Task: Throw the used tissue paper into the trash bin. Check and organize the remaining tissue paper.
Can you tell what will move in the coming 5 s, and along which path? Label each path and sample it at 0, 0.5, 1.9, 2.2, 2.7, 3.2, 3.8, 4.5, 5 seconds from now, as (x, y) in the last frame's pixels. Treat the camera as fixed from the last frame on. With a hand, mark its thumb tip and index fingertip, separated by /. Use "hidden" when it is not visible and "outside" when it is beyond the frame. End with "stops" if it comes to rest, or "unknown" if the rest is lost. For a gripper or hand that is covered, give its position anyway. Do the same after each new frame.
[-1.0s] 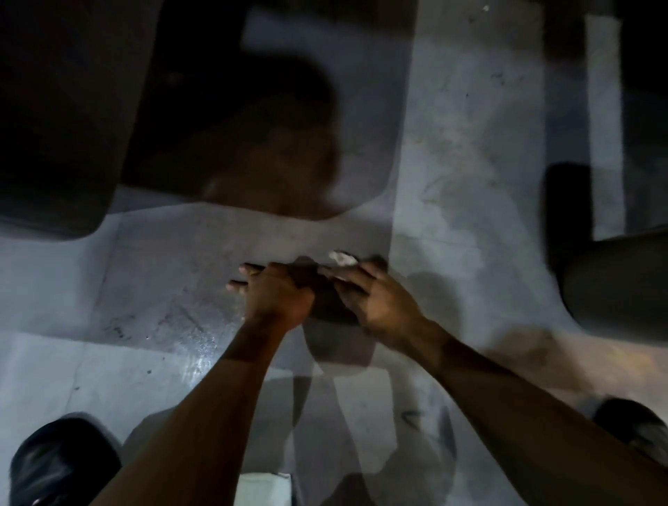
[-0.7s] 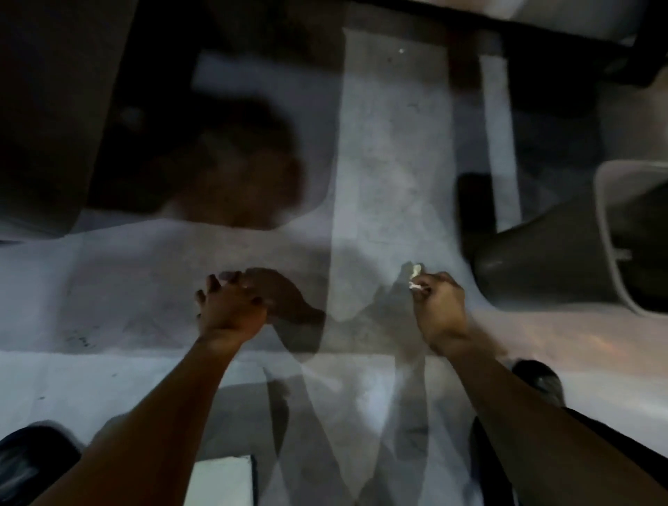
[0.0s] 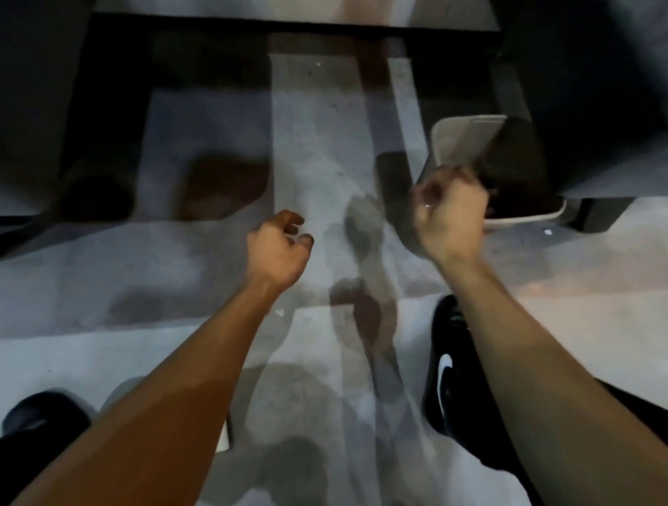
stack of folded white tissue paper: (223, 436) (188, 434) (418, 182) (466, 231) (507, 279) (526, 301) (521, 300) (505, 308) (456, 337)
left hand: (305, 236)/(302, 222) (108, 425)/(94, 417) (341, 188)/(381, 192) (433, 211)/(414, 225) (448, 271)/(448, 286) (538, 295)/(525, 281) (481, 269)/(502, 271) (546, 299)/(530, 285) (452, 285)/(432, 261)
right hand: (422, 194)/(421, 196) (194, 424)/(220, 411) (518, 133)/(440, 124) (609, 217)/(528, 186) (612, 275)/(562, 252) (658, 299)/(611, 268) (659, 300)/(603, 270) (612, 300)/(573, 274) (518, 371)/(520, 371)

